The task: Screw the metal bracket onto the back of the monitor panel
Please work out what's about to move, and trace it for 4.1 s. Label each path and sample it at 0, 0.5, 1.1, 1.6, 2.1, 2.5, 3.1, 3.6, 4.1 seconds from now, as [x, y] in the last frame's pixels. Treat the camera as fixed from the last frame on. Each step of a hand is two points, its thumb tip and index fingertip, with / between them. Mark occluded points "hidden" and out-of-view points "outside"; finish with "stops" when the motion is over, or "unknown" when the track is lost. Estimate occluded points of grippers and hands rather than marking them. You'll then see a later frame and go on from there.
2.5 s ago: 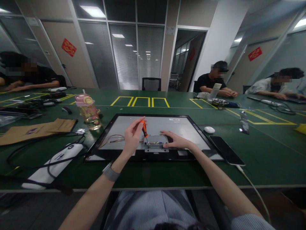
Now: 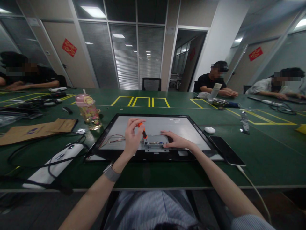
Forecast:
left hand: [142, 124]/[145, 122] [147, 126]/[145, 124] [143, 124]/[145, 120] [153, 137]/[159, 128] [151, 132]/[153, 126] [143, 124]/[147, 119] [144, 124]/[145, 121] [142, 123]/[146, 120] [140, 122]/[145, 118]

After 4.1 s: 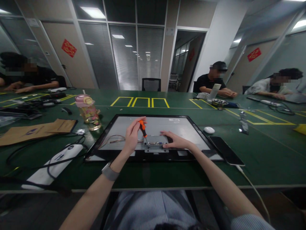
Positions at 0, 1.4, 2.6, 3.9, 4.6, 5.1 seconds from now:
left hand: [140, 122]/[145, 118] [144, 124]/[144, 122] [140, 122]/[145, 118] [141, 123]/[146, 119] [145, 126]/[147, 120] [144, 125]/[146, 117]

